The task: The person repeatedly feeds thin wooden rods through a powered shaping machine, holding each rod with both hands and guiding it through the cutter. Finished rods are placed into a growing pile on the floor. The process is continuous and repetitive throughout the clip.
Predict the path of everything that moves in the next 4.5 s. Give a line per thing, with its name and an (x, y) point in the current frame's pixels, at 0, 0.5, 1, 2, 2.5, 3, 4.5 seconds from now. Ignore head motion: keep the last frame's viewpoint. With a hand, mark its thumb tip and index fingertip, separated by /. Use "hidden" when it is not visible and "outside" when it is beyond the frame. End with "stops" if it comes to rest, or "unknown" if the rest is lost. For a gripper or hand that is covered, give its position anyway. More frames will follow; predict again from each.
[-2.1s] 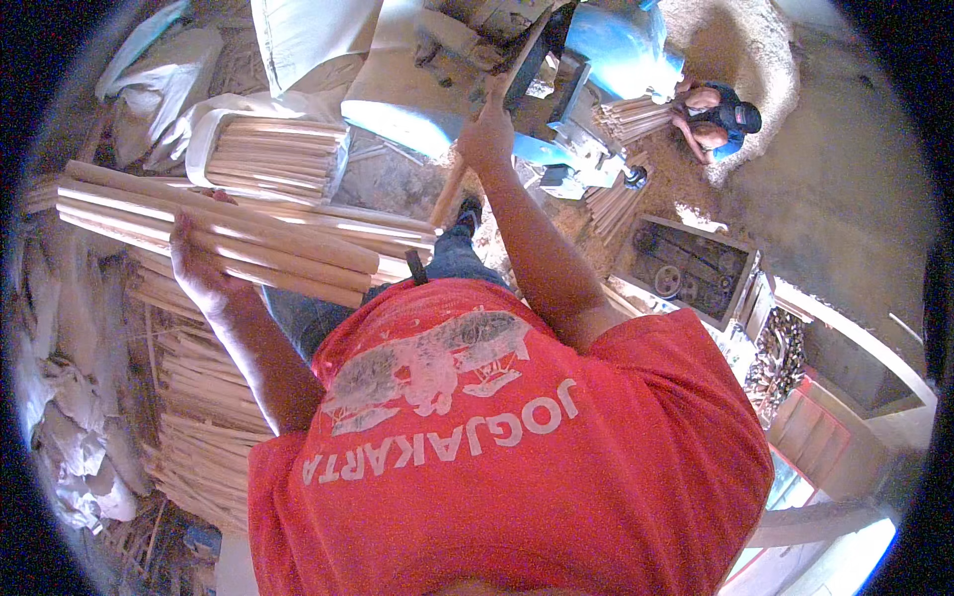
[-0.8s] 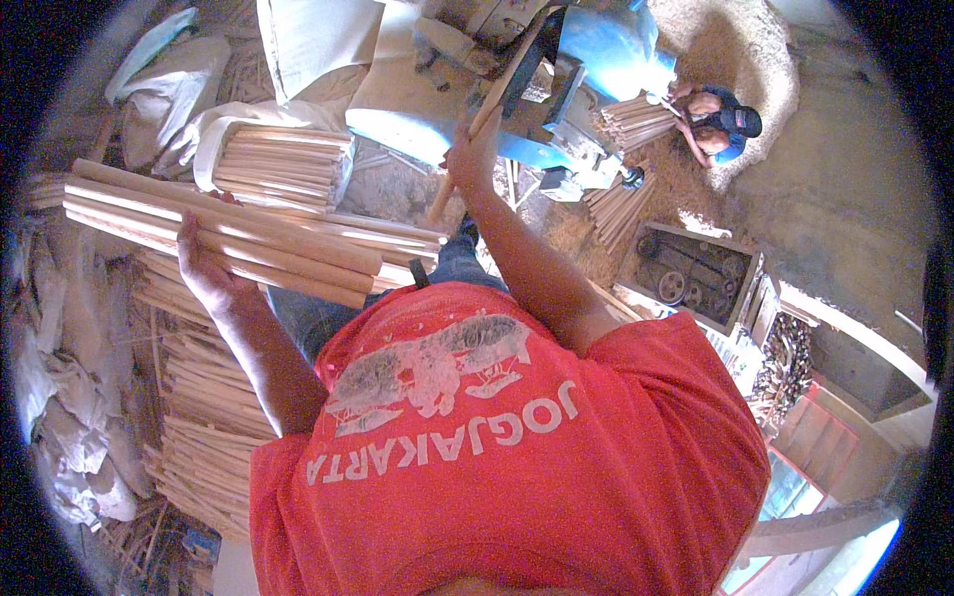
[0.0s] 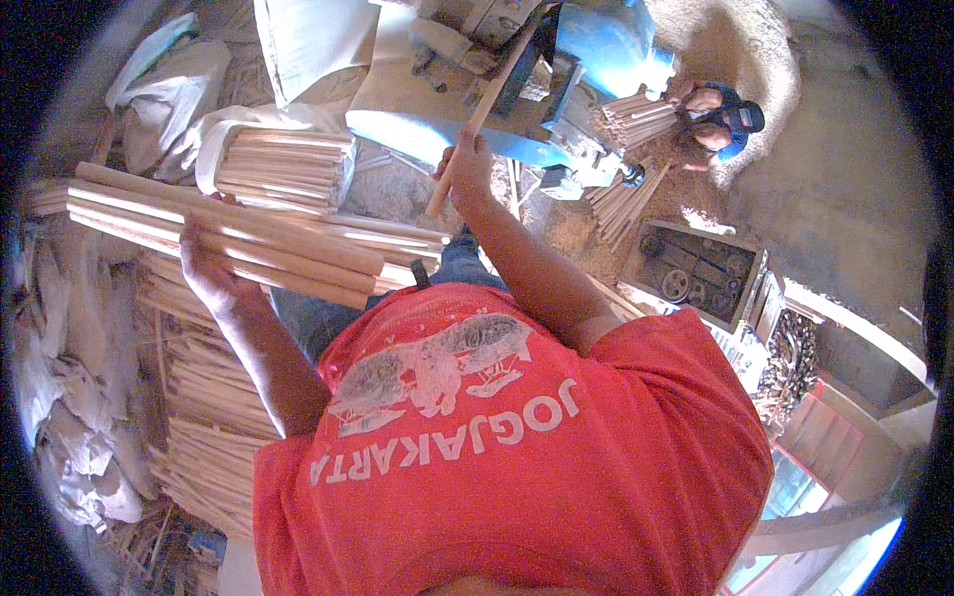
bundle of wooden rods: (225, 234) (224, 234) (228, 233) (230, 249) (233, 259) (254, 279) (294, 288)
wooden rod: (481, 110) (483, 108) (485, 107) (483, 106) (484, 101) (492, 89) (502, 71)
left hand: (191, 221)/(207, 198) (190, 221)/(205, 201) (194, 219)/(207, 197) (195, 235)/(206, 211) (194, 245)/(204, 226) (215, 267)/(225, 245) (253, 286)/(251, 266)
right hand: (467, 128)/(457, 137) (450, 143)/(449, 156) (450, 125)/(460, 132) (430, 206)/(440, 170) (436, 194)/(447, 158) (443, 183)/(448, 142) (456, 147)/(472, 95)

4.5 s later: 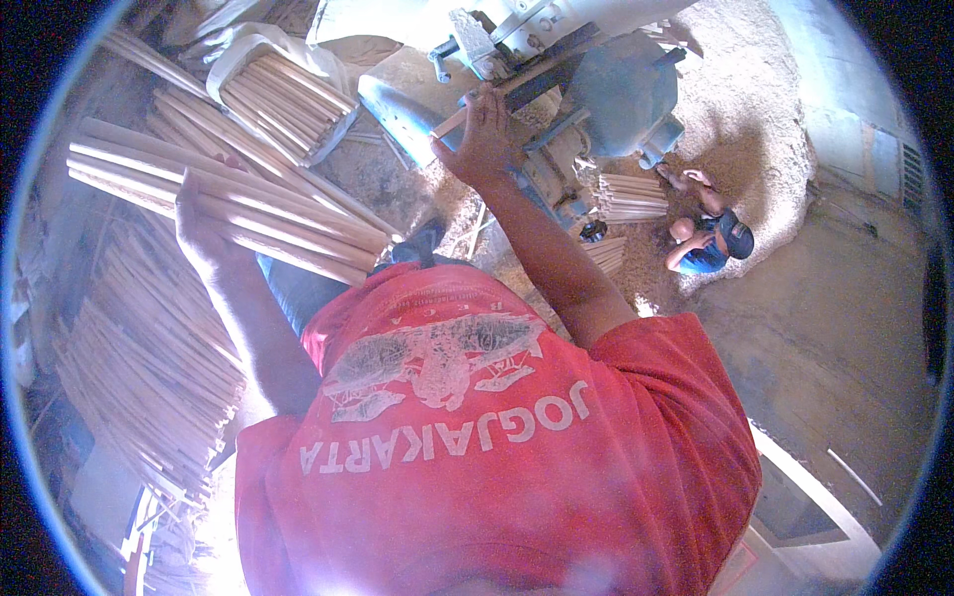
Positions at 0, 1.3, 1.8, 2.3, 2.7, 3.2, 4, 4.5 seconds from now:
wooden rod: (510, 83) (524, 75) (528, 73) (532, 68) (535, 67) (541, 63) (549, 60) (555, 59)
left hand: (189, 177)/(200, 163) (196, 171)/(210, 159) (201, 170)/(215, 155) stops
right hand: (435, 138)/(471, 94) (455, 121)/(512, 85) (458, 116)/(512, 84) (467, 110)/(512, 83) (474, 105)/(509, 94) (486, 94)/(522, 83) (500, 90)/(519, 95) (517, 92)/(524, 94)

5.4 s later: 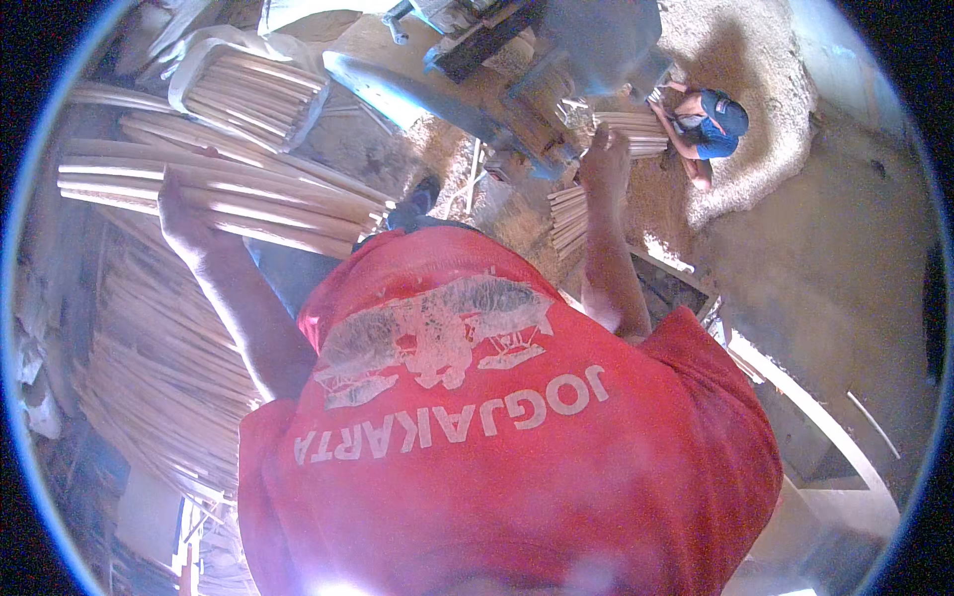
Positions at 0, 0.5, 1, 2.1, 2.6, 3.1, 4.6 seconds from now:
bundle of wooden rods: (215, 195) (217, 189) (217, 189) (247, 119) (224, 112) (226, 115) (210, 141)
wooden rod: hidden hidden hidden hidden (498, 113) (477, 152) (483, 117)
black machine adjustment knob: (591, 173) (587, 172) (581, 169) (643, 205) stops
left hand: (171, 175)/(184, 156) (175, 165)/(188, 148) (175, 164)/(190, 147) (243, 105)/(254, 87) (218, 89)/(230, 70) (220, 88)/(236, 73) (195, 119)/(213, 99)
right hand: (595, 123)/(608, 130) (586, 160)/(588, 163) (600, 161)/(585, 160) (320, 124)/(342, 113) (497, 207)/(498, 217) (460, 174)/(445, 180) (479, 123)/(456, 130)

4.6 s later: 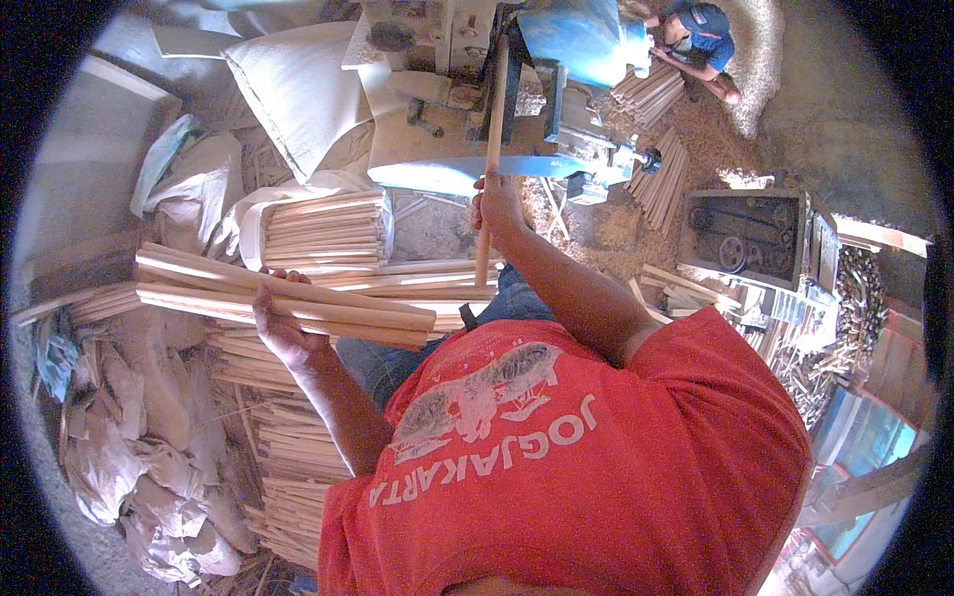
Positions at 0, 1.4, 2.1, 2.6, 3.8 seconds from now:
wooden rod: (490, 161) (489, 171) (484, 154) (478, 150) (476, 145)
left hand: (262, 291)/(268, 270) (266, 288)/(270, 269) (259, 277)/(268, 260) stops
right hand: (490, 168)/(478, 184) (479, 185)/(470, 192) (471, 193)/(498, 163) (467, 164)/(499, 137) (461, 170)/(491, 147)

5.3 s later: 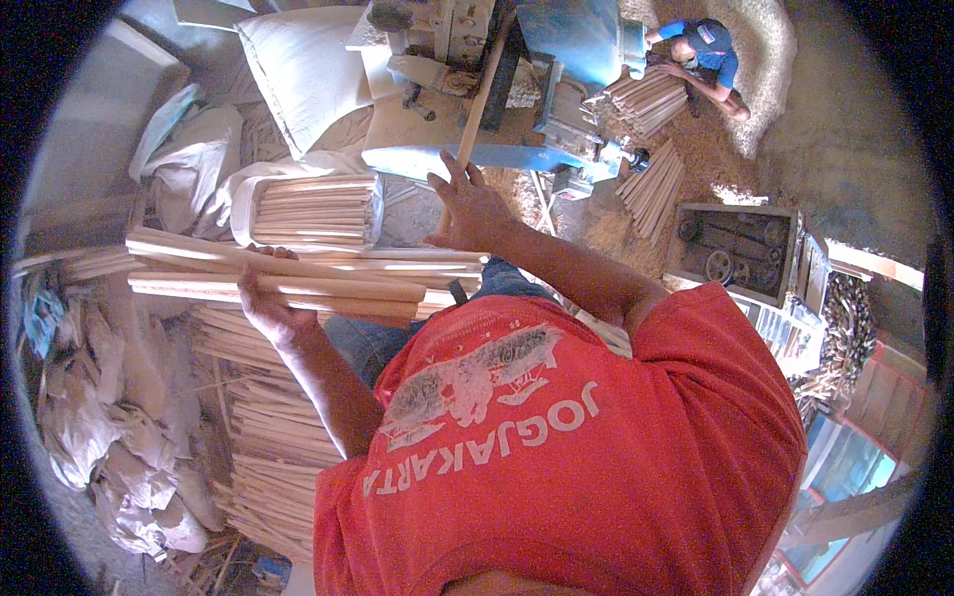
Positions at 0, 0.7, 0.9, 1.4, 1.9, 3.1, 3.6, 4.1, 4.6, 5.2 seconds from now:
bundle of wooden rods: (274, 279) (277, 282) (281, 285) (296, 300) (316, 308) (354, 288) (351, 287) (332, 281) stops
wooden rod: (474, 121) (476, 124) (475, 126) (477, 119) (480, 112) (485, 93) (487, 85) (492, 75) (495, 70) (498, 62)
left hand: (249, 267)/(254, 249) (250, 272)/(256, 251) (252, 275)/(257, 253) (264, 288)/(269, 269) (284, 301)/(290, 278) (323, 276)/(325, 260) (316, 281)/(319, 264) (302, 276)/(308, 259) (299, 273)/(305, 257) (305, 268)/(311, 255)
right hand: (433, 238)/(437, 174) (449, 234)/(446, 196) (448, 227)/(451, 193) (453, 213)/(452, 181) (453, 200)/(453, 168) (454, 174)/(473, 106) (455, 161)/(484, 92) (460, 158)/(491, 91) (464, 153)/(495, 87) (469, 136)/(493, 86)

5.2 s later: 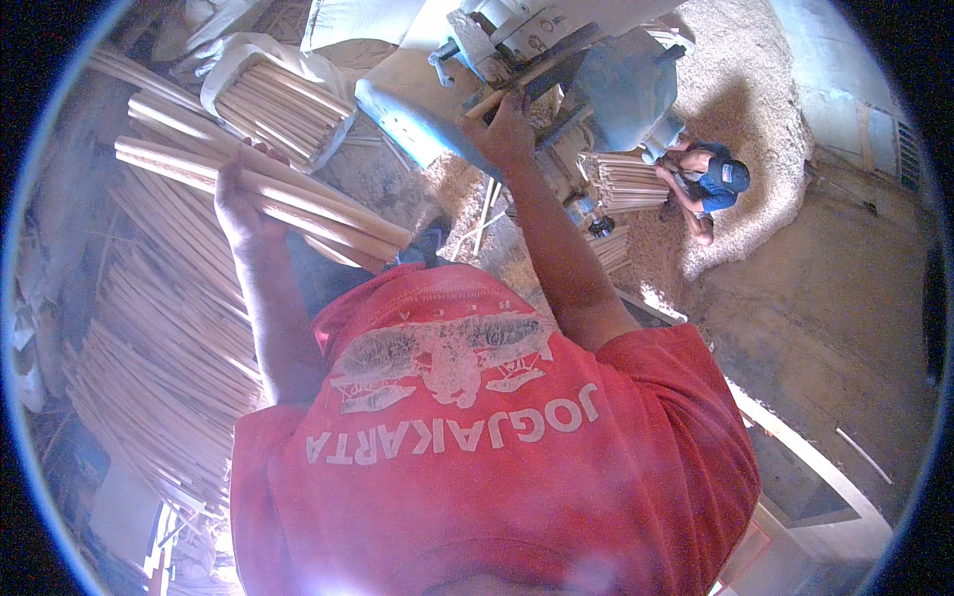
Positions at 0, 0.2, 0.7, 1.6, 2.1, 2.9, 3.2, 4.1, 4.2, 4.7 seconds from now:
bundle of wooden rods: (259, 183) (260, 184) (265, 186) (268, 180) (277, 178) (280, 179) (282, 180) (298, 153) (299, 148) (301, 138)
wooden rod: (529, 74) (531, 76) (536, 69) (550, 64) (527, 78) hidden hidden hidden hidden hidden
left hand: (237, 155)/(250, 145) (238, 153)/(251, 144) (237, 152)/(254, 142) (241, 149)/(257, 136) (248, 144)/(262, 130) (251, 142)/(265, 128) (253, 140)/(266, 127) (286, 125)/(303, 114) (285, 121)/(309, 110) (300, 117)/(318, 104)
right hand: (458, 120)/(509, 91) (461, 120)/(506, 96) (468, 113)/(510, 92) (477, 129)/(507, 101) (584, 183)/(620, 177) (604, 204)/(591, 213) (598, 215)/(600, 215) (415, 156)/(416, 155) (360, 169)/(366, 173) (428, 167)/(436, 168)

